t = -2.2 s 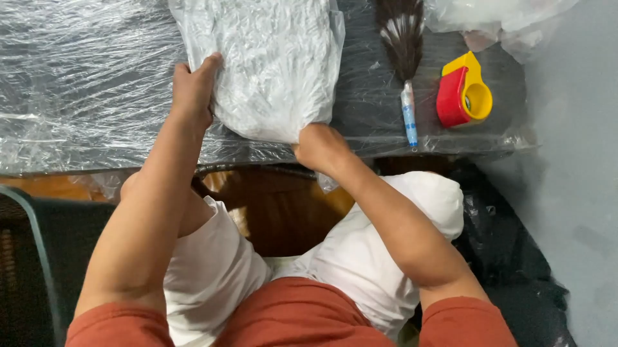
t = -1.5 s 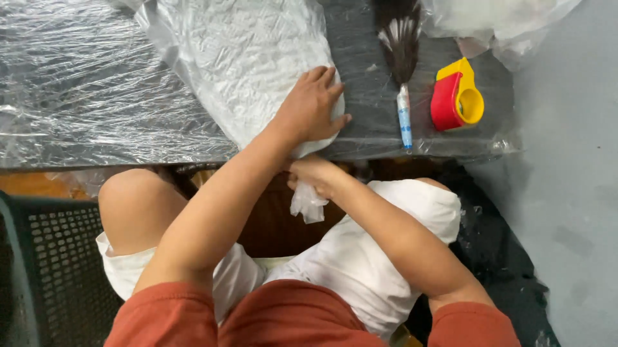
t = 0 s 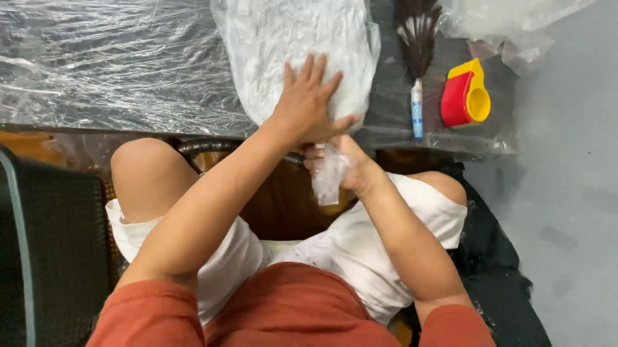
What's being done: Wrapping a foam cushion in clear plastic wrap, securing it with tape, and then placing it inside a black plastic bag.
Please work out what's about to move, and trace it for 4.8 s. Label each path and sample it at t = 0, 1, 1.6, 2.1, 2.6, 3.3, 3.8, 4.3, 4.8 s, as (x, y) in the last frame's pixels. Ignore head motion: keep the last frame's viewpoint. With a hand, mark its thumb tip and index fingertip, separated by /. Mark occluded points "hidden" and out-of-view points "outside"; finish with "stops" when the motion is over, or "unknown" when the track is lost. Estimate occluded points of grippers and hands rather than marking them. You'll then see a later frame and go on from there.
white foam cushion in clear plastic bag: (299, 53) (300, 63) (302, 71) (307, 80) (313, 79) (318, 72) (310, 72) (314, 85) (311, 92)
left hand: (359, 118)/(343, 70) (267, 87)/(240, 94) (262, 87)/(245, 88) (261, 92)/(240, 96) (288, 87)/(248, 63) (401, 110)/(411, 72) (353, 121)/(358, 88) (304, 155)/(299, 148) (315, 169)/(315, 163)
right hand: (316, 129)/(316, 142) (313, 151)/(323, 155) (322, 153)/(331, 159) (321, 162)/(331, 171) (319, 158)/(332, 170) (298, 163)/(306, 174) (313, 155)/(311, 169) (311, 167)/(314, 173) (315, 174)/(318, 172)

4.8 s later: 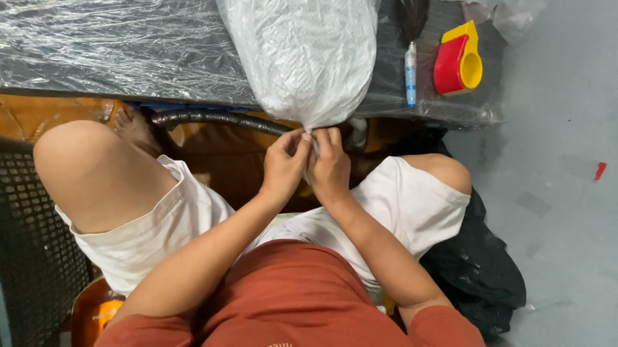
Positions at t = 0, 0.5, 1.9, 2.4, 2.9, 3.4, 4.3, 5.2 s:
white foam cushion in clear plastic bag: (304, 50) (302, 54) (327, 69) (335, 83) (331, 81) (333, 96) (331, 93) (338, 83)
left hand: (308, 136)/(307, 130) (300, 137)/(306, 132) (305, 128)/(311, 141) (307, 129)/(311, 142) (302, 131)/(308, 144) (303, 128)/(307, 143) (298, 129)/(305, 143) (302, 128)/(300, 146)
right hand: (309, 141)/(311, 139) (315, 144)/(305, 138) (578, 153)/(575, 150) outside outside outside outside outside

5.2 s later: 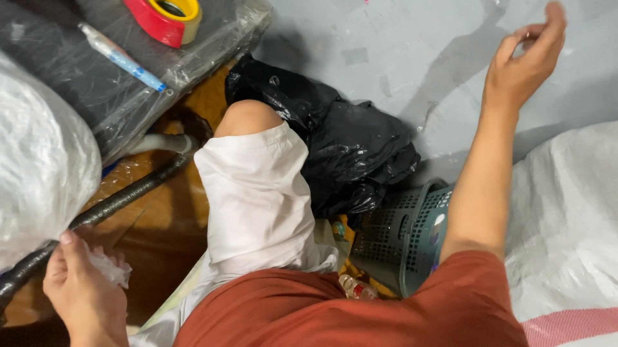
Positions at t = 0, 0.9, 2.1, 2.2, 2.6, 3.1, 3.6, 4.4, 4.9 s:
white foam cushion in clear plastic bag: (41, 159) outside outside outside outside outside outside outside outside
strip of clear tape: (524, 44) (128, 215) (125, 203) (131, 198) (148, 190) (140, 200) (128, 212) (45, 274) (76, 252)
left hand: (67, 234)/(89, 248) (64, 239)/(104, 215) (66, 234)/(103, 224) (67, 231)/(110, 227) (81, 227)/(117, 225) (78, 236)/(113, 231) (77, 237)/(104, 221) (89, 232)/(109, 221) (86, 238)/(99, 227)
right hand: (526, 37)/(553, 4) (137, 192)/(146, 180) (136, 180)/(127, 181) (142, 180)/(134, 179) (134, 190)/(131, 183) (112, 215)/(120, 209) (138, 218)/(171, 209) (46, 278)/(50, 271) (88, 252)/(85, 242)

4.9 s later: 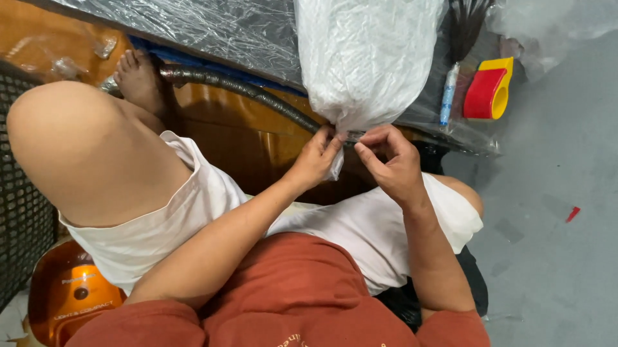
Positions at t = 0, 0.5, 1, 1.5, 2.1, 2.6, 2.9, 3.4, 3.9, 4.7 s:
left hand: (345, 133)/(342, 133) (343, 141)/(344, 138) (341, 137)/(344, 140) (342, 137)/(345, 142) (343, 137)/(348, 144) (347, 135)/(352, 141) (348, 135)/(354, 140) (349, 136)/(354, 146) (348, 136)/(352, 146) (349, 135)/(353, 151)
right hand: (357, 145)/(363, 140) (376, 147)/(389, 134) (364, 147)/(362, 143) (370, 147)/(367, 142) (371, 147)/(370, 145) (370, 143)/(376, 141) (363, 146)/(359, 140) (360, 141)/(354, 150) (365, 143)/(368, 137) (341, 138)/(343, 140)

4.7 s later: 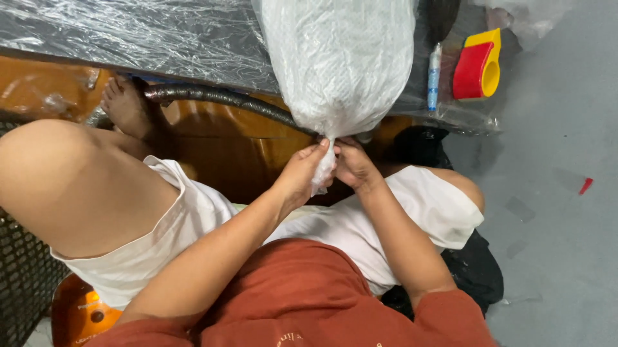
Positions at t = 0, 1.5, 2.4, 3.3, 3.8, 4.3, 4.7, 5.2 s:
white foam cushion in clear plastic bag: (338, 58) (375, 9) (441, 12) outside outside outside outside outside
left hand: (331, 137)/(336, 152) (328, 169)/(331, 149) (417, 193)/(487, 114) (361, 48)/(355, 13) (350, 39)/(314, 21) (332, 121)/(351, 25) (331, 104)/(331, 29) (338, 114)/(336, 50)
right hand: (326, 139)/(329, 141) (366, 144)/(374, 131) (438, 133)/(472, 112) (333, 81)/outside (328, 97)/(340, 14) (327, 99)/(341, 45) (336, 97)/(372, 33) (342, 109)/(390, 47)

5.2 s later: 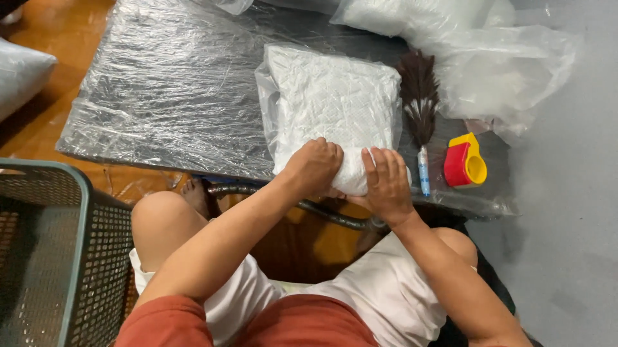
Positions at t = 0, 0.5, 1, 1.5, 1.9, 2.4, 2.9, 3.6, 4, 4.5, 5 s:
white foam cushion in clear plastic bag: (336, 116) (329, 111) (330, 96) (333, 96) (337, 90) (335, 85) (340, 76) (340, 59) (339, 69) (338, 82) (343, 105)
left hand: (336, 197)/(332, 154) (344, 176)/(316, 145) (344, 106)/(319, 122) (355, 147)/(334, 99) (348, 137)/(325, 105) (350, 79)/(324, 82) (361, 31)/(337, 23) (353, 7)/(328, 33) (344, 22)/(320, 40) (343, 37)/(331, 56) (342, 147)/(351, 65)
right hand: (339, 192)/(363, 149) (342, 185)/(355, 137) (349, 139)/(347, 123) (351, 134)/(340, 119) (350, 112)/(352, 90) (347, 75)/(345, 69) (357, 43)/(351, 60) (342, 5)/(351, 30) (336, 6)/(351, 35) (347, 36)/(350, 53) (352, 103)/(364, 92)

